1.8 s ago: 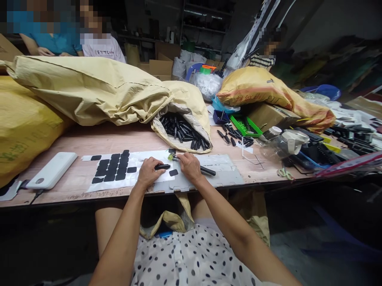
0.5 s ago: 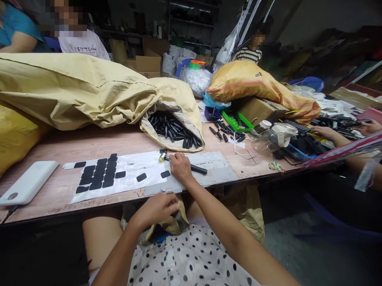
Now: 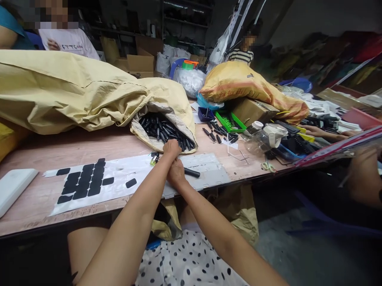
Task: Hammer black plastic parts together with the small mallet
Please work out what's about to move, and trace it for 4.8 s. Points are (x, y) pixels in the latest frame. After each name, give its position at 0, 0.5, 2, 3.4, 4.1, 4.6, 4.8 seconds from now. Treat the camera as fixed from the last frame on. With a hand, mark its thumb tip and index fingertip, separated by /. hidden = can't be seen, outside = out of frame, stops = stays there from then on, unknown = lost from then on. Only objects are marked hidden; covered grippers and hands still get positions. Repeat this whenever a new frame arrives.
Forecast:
small mallet with black handle: (186, 171) (179, 167) (176, 177) (177, 167) (181, 169) (178, 168) (178, 167)
black plastic part: hidden hidden hidden hidden hidden (146, 161) (143, 174)
left hand: (178, 149)/(178, 146) (144, 171)/(147, 168) (146, 175)/(148, 172) (151, 217)/(145, 227) (166, 140)/(164, 140) (148, 163)/(144, 161) (145, 177)/(143, 175)
right hand: (164, 164)/(162, 156) (163, 163)/(163, 163) (158, 171)/(153, 168) (161, 163)/(160, 162) stops

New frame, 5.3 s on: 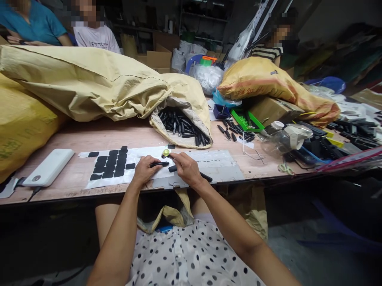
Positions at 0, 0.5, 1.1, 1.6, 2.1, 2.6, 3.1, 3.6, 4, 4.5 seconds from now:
small mallet with black handle: (189, 167) (186, 169) (192, 168) (195, 160) stops
black plastic part: (159, 164) (159, 163) (161, 163) (161, 163) (175, 203) hidden hidden hidden hidden hidden
black plastic part: hidden hidden hidden hidden hidden hidden hidden hidden (169, 159) (162, 165)
left hand: (160, 165)/(161, 163) (158, 164)/(161, 164) (158, 164)/(162, 162) (160, 165)/(161, 161) (173, 203)/(175, 204) (167, 204)/(167, 216) (196, 153)/(196, 155) (195, 141)/(194, 140) (171, 160)/(172, 158) (161, 166)/(161, 164)
right hand: (174, 159)/(167, 154) (170, 164)/(162, 160) (177, 161)/(170, 156) (181, 155)/(176, 151) (179, 155)/(177, 153) (179, 155)/(178, 154) (177, 154)/(176, 152) (177, 156)/(175, 151) (179, 155)/(177, 153) (181, 155)/(174, 150)

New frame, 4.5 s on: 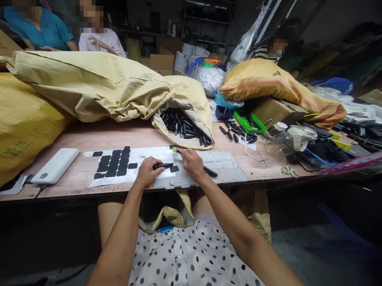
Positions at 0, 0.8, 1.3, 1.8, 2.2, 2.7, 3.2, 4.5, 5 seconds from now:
small mallet with black handle: (196, 162) (191, 170) (194, 160) (193, 159) (193, 159) (192, 160) (194, 161) (194, 161) (186, 170)
black plastic part: (163, 165) (163, 165) (164, 165) (169, 177) (165, 205) hidden hidden hidden hidden
left hand: (162, 167)/(163, 165) (162, 167)/(164, 164) (162, 167)/(163, 163) (167, 179)/(169, 179) (168, 203)/(163, 216) (170, 209)/(168, 212) (188, 136)/(189, 135) (162, 167)/(163, 164) (161, 166)/(161, 166)
right hand: (182, 155)/(175, 150) (175, 165)/(167, 161) (179, 155)/(174, 153) (178, 156)/(175, 155) (177, 156)/(176, 155) (177, 156)/(176, 156) (177, 157)/(175, 155) (178, 155)/(173, 151) (171, 166)/(162, 162)

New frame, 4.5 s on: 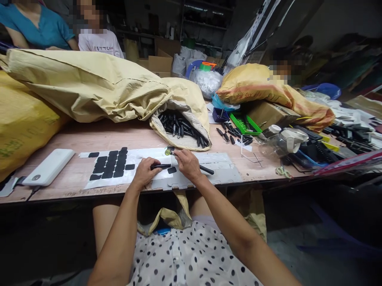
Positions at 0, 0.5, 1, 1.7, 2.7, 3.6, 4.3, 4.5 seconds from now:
small mallet with black handle: (192, 162) (184, 172) (190, 168) (189, 160) (189, 160) (191, 163) (189, 161) (192, 162)
right hand: (176, 157)/(170, 153) (168, 167)/(160, 164) (174, 162)/(168, 157) (175, 156)/(171, 154) (174, 157)/(172, 155) (173, 158)/(172, 157) (174, 156)/(172, 154) (176, 157)/(171, 153)

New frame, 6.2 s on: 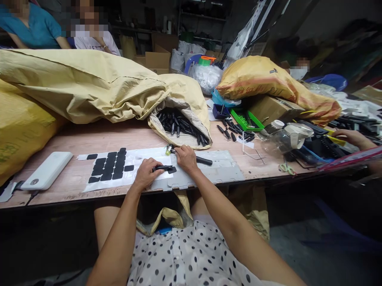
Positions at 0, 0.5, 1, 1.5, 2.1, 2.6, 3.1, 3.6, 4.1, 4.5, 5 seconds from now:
small mallet with black handle: (191, 156) (190, 156) (190, 156) (190, 158) (189, 158) (191, 156) (192, 156) (193, 156) (193, 170) (190, 175) (195, 167)
black plastic part: (164, 168) (172, 200) hidden hidden hidden hidden hidden hidden hidden hidden hidden
black plastic part: hidden hidden hidden hidden (172, 126) (162, 166) stops
left hand: (162, 169)/(163, 167) (169, 198)/(171, 200) (163, 200)/(158, 210) (178, 138)/(177, 140) (174, 129)/(173, 127) (163, 169)/(165, 164) (165, 169)/(166, 165) (165, 169)/(166, 165) (165, 169)/(167, 166) (164, 168)/(166, 167) (162, 169)/(164, 166)
right hand: (177, 153)/(173, 151) (176, 152)/(173, 151) (175, 152)/(173, 150) (175, 153)/(173, 152) (174, 152)/(173, 152) (176, 152)/(174, 152) (177, 153)/(175, 151) (179, 153)/(175, 150) (179, 162)/(171, 156) (176, 171)/(166, 166) (181, 162)/(172, 157)

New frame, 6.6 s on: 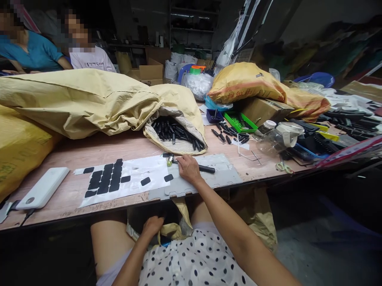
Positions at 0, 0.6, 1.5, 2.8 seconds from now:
left hand: (165, 214)/(163, 221) (175, 138)/(173, 138) (160, 177)/(159, 174) (159, 177)/(159, 174)

